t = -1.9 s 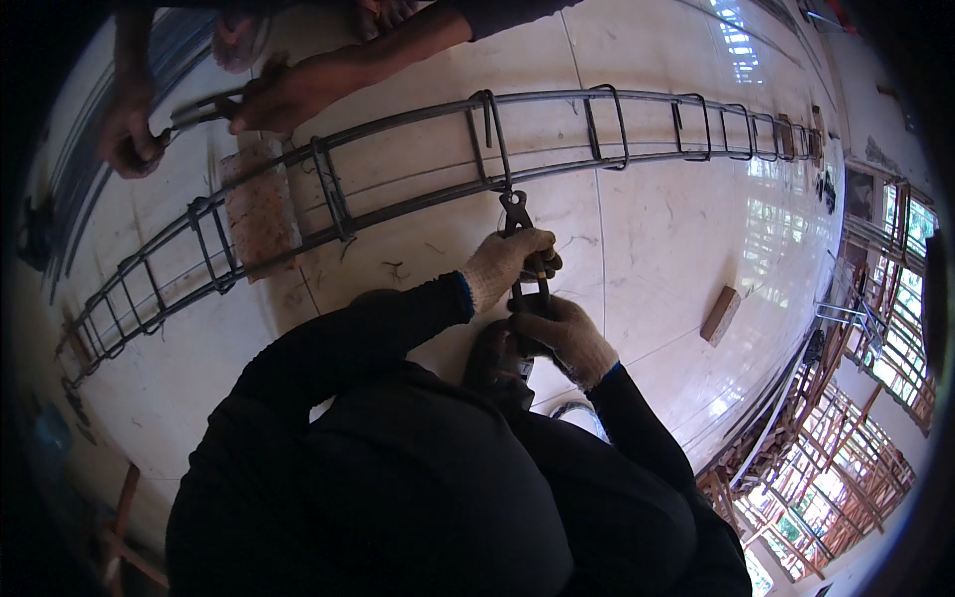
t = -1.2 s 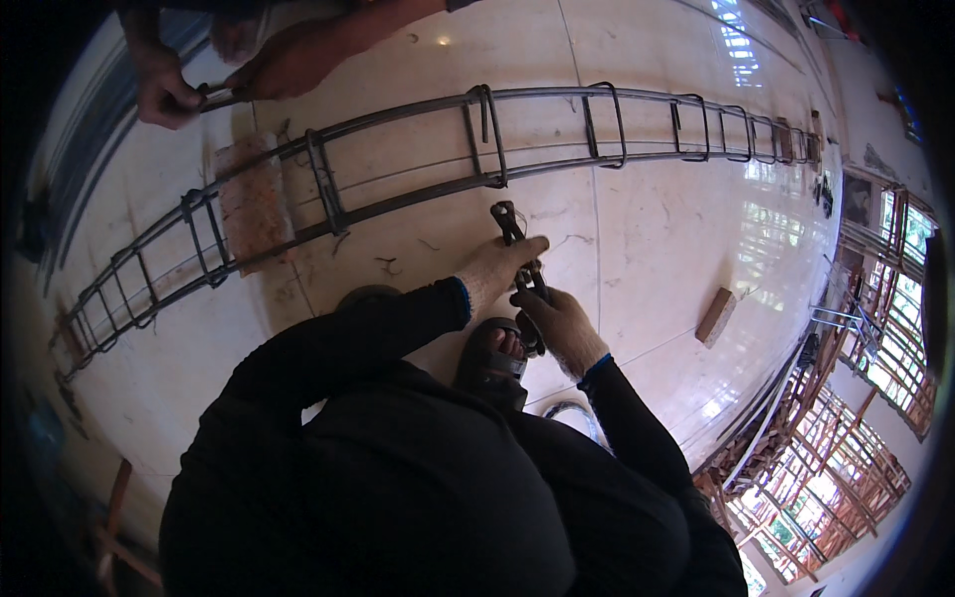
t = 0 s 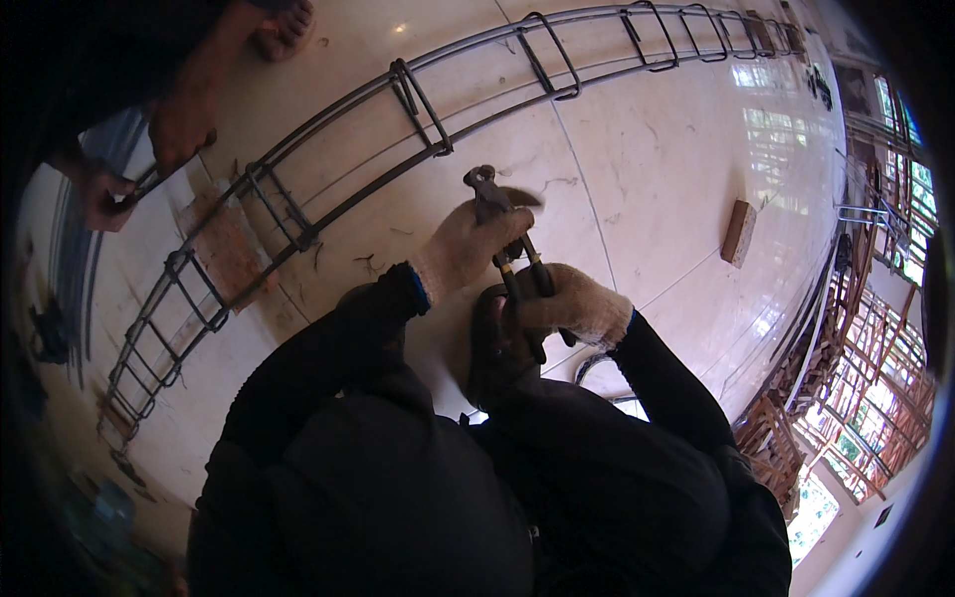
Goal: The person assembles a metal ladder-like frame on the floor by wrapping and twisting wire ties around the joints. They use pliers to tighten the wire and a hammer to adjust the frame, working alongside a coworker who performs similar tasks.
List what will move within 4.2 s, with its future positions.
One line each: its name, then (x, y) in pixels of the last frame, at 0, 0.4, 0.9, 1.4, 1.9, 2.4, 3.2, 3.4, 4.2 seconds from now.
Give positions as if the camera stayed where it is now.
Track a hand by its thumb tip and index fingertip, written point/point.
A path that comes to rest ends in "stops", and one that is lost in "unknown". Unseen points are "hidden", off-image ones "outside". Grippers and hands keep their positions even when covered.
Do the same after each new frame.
black steel pincer pliers: (512, 246) (483, 224) (486, 216) (463, 232) (476, 245) hidden hidden hidden (474, 257)
thin tie wire: hidden hidden (465, 276) (549, 219) (575, 208) (557, 229) (476, 216) (486, 206) (539, 222)
left hand: (521, 208)/(534, 220) (481, 182)/(489, 195) (479, 170)/(502, 189) (491, 202)/(491, 226) (502, 244)/(471, 235) (511, 196)/(530, 172) (458, 155)/(487, 200) (459, 160)/(488, 218) (522, 214)/(512, 264)
right hand: (516, 317)/(510, 310) (519, 272)/(519, 260) (499, 343)/(491, 338) (635, 236)/(620, 244) (658, 240)/(639, 241) (617, 255)/(596, 260) (519, 307)/(509, 301) (506, 319)/(495, 314) (559, 205)/(550, 186)

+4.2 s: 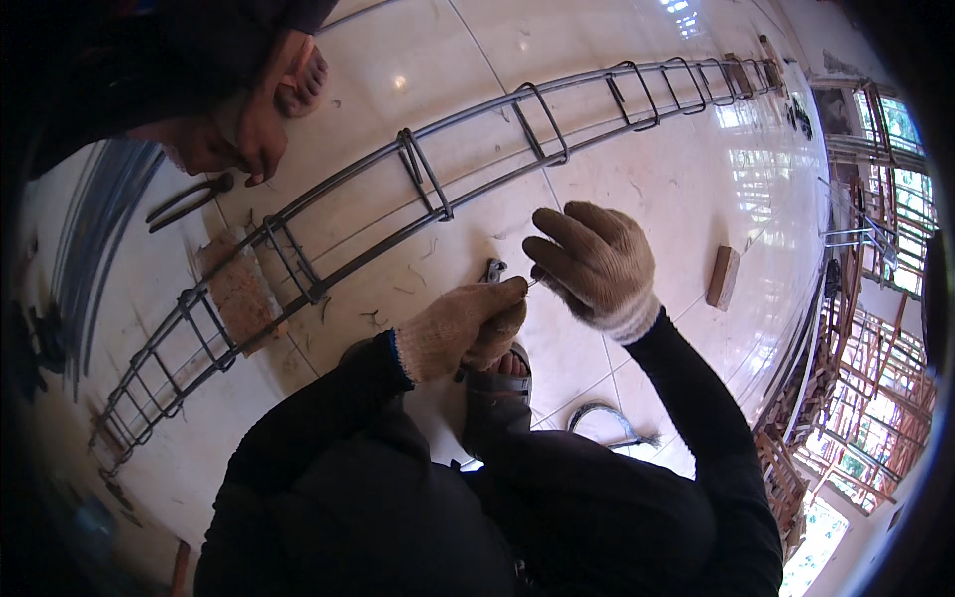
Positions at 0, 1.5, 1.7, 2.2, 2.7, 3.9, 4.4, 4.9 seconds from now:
thin tie wire: (531, 284) (501, 261) (493, 284) (485, 253) (493, 279) (471, 287) (504, 260) (560, 287)
left hand: (516, 276)/(507, 321) (490, 261)/(491, 269) (482, 278)/(482, 269) (474, 252)/(475, 260) (487, 281)/(479, 288) (469, 271)/(473, 292) (494, 260)/(504, 279) (555, 266)/(563, 283)
right hand: (549, 267)/(541, 251) (516, 267)/(513, 257) (512, 293)/(498, 317) (513, 279)/(508, 252) (503, 301)/(501, 300) (519, 283)/(521, 252) (523, 297)/(520, 283) (572, 323)/(567, 344)

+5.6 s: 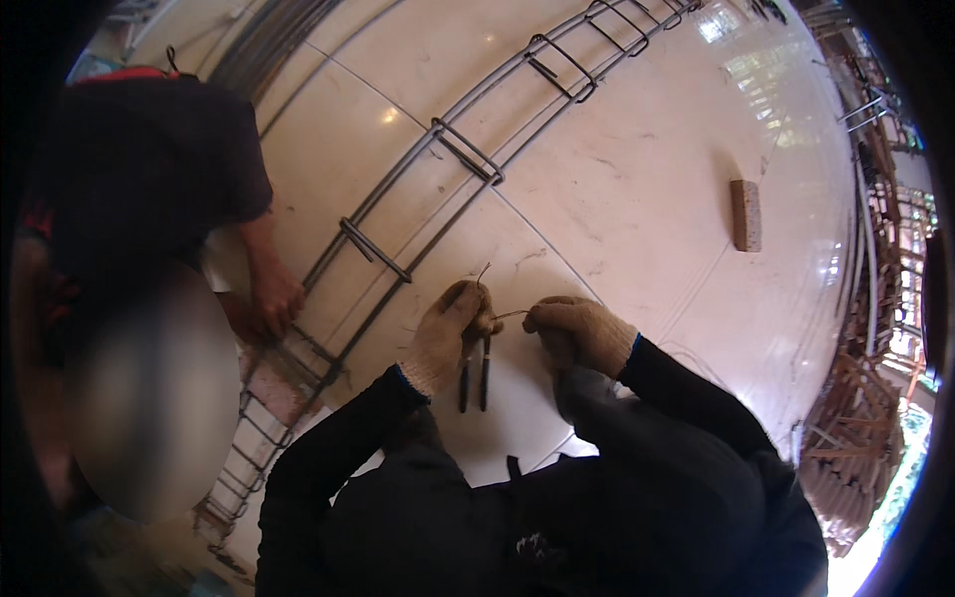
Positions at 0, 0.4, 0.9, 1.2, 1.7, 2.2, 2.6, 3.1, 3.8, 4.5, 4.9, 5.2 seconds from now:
thin tie wire: (504, 315) (464, 319) (529, 254) (560, 201) (489, 192) (491, 192) (490, 195) (482, 200) (472, 205) (474, 212) (471, 214) (464, 217)
left hand: (471, 284)/(481, 304) (451, 306)/(451, 321) (495, 223)/(501, 222) (455, 197)/(438, 191) (456, 173)/(435, 162) (484, 176)/(476, 165) (485, 191)/(478, 183) (471, 194)/(470, 187) (470, 195)/(467, 186) (476, 202)/(477, 188) (450, 187)/(443, 178) (451, 185)/(446, 180)
right hand: (549, 349)/(532, 327) (480, 355)/(468, 369) (552, 263)/(521, 259) (564, 210)/(553, 221) (512, 208)/(489, 208) (504, 201)/(490, 210) (504, 207)/(488, 219) (495, 206)/(483, 210) (467, 241)/(463, 222) (489, 193)/(490, 218) (487, 209)/(482, 210) (485, 217)/(479, 215)

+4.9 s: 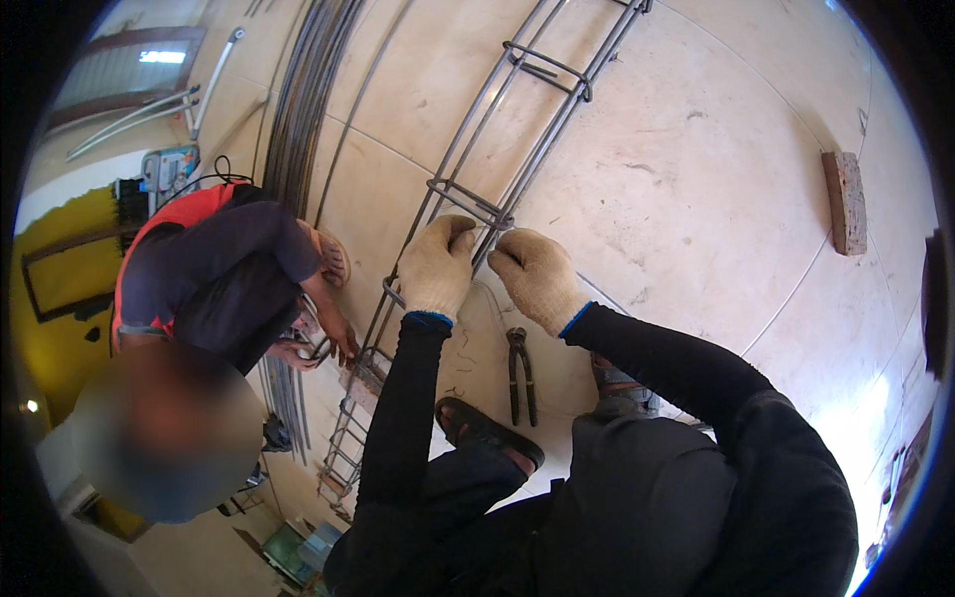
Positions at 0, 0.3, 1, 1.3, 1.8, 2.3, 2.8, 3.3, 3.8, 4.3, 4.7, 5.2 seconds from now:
thin tie wire: (489, 260) (490, 261) (497, 243) (495, 237) (495, 233) (504, 231) (504, 239) (507, 237) (519, 233) (536, 250) (545, 276) (502, 237)
left hand: (466, 236)/(463, 225) (478, 225)/(477, 218) (487, 228)/(483, 220) (490, 238)/(485, 238) (478, 232)/(464, 220) (497, 234)/(491, 223) (496, 235)/(495, 222) (496, 233)/(496, 222) (497, 231)/(493, 221) (494, 231)/(490, 221) (506, 244)/(527, 240) (528, 246)/(525, 240)
right hand: (496, 257)/(500, 254) (498, 264)/(499, 257) (496, 246)/(495, 256) (499, 240)/(506, 245) (504, 237)/(503, 243) (503, 233)/(500, 237) (509, 237)/(504, 241) (517, 252)/(513, 249) (542, 253)/(532, 254) (578, 283)/(573, 282) (575, 316)/(572, 320) (494, 243)/(521, 238)

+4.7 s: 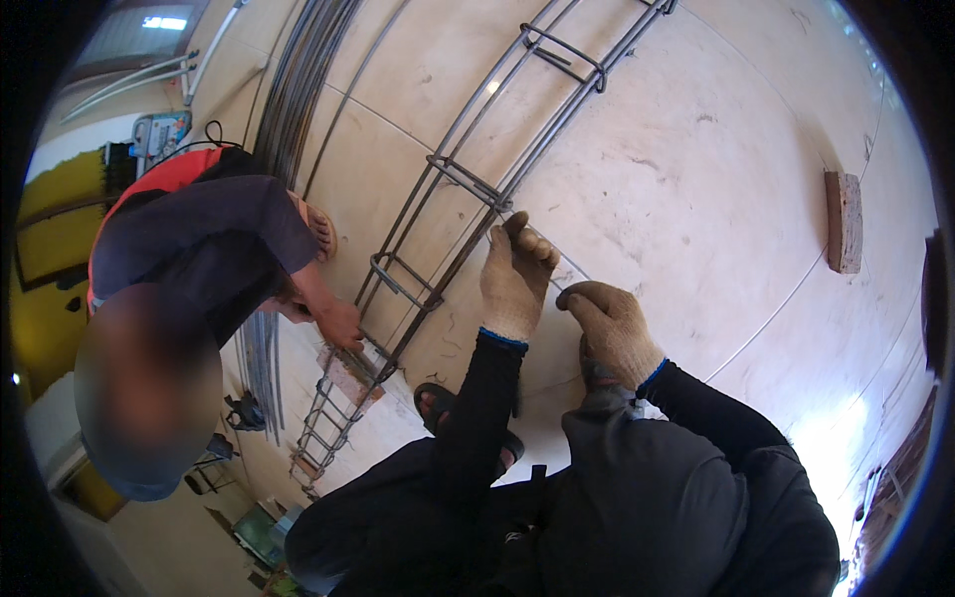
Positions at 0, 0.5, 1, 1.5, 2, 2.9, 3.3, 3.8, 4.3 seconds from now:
black steel pincer pliers: (516, 373) (516, 373) (516, 373) (516, 373) (516, 373) (516, 373) (516, 373) (516, 373) (506, 353)
thin tie wire: (539, 264) (497, 222) (504, 218) (511, 224) (512, 228) (516, 221) (508, 228) (512, 228) (521, 273)
left hand: (502, 228)/(524, 226) (523, 233)/(520, 226) (491, 210)/(497, 229) (511, 233)/(515, 248) (493, 245)/(502, 251) (502, 204)/(501, 220) (486, 248)/(501, 251) (507, 242)/(522, 244) (507, 347)/(488, 340)
right hand: (570, 307)/(566, 311) (491, 226)/(518, 223) (514, 225)/(510, 225) (530, 233)/(520, 226) (513, 232)/(514, 234) (507, 239)/(494, 250) (505, 241)/(516, 214) (515, 231)/(516, 232) (516, 361)/(532, 358)

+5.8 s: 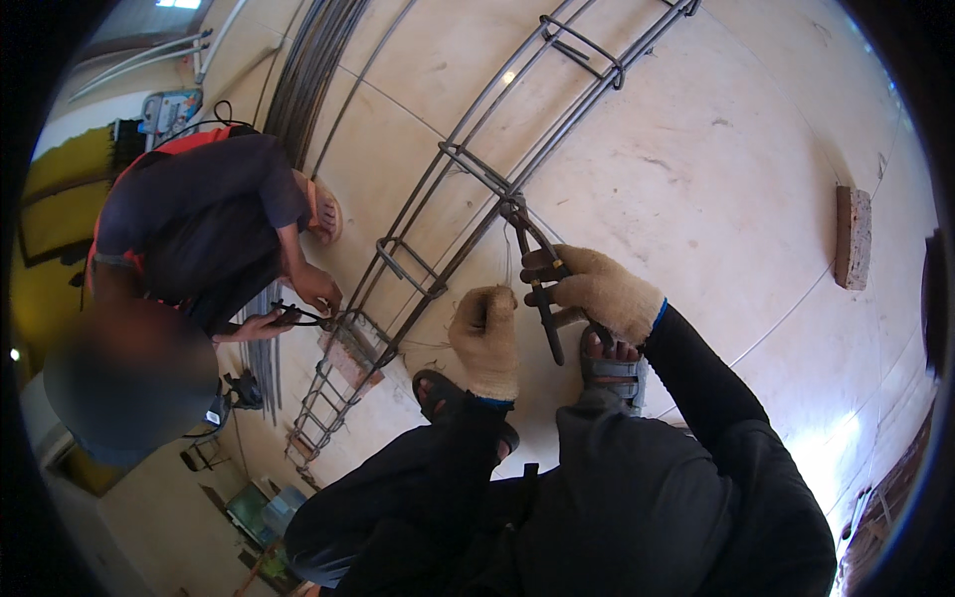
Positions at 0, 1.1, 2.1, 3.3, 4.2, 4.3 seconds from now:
black steel pincer pliers: (539, 270) (546, 269) (550, 267) (557, 261) (577, 282) (583, 280)
thin tie wire: (507, 254) (517, 244) (555, 231) hidden hidden hidden
left hand: (499, 294)/(501, 295) (515, 266)/(541, 281) (561, 232)/(586, 236) (533, 248)/(579, 226) (589, 257)/(606, 269) (592, 259)/(607, 270)
right hand: (554, 293)/(530, 269) (547, 272)/(542, 274) (578, 303)/(565, 306) (569, 297)/(579, 311) (591, 343)/(579, 342) (596, 341)/(589, 335)

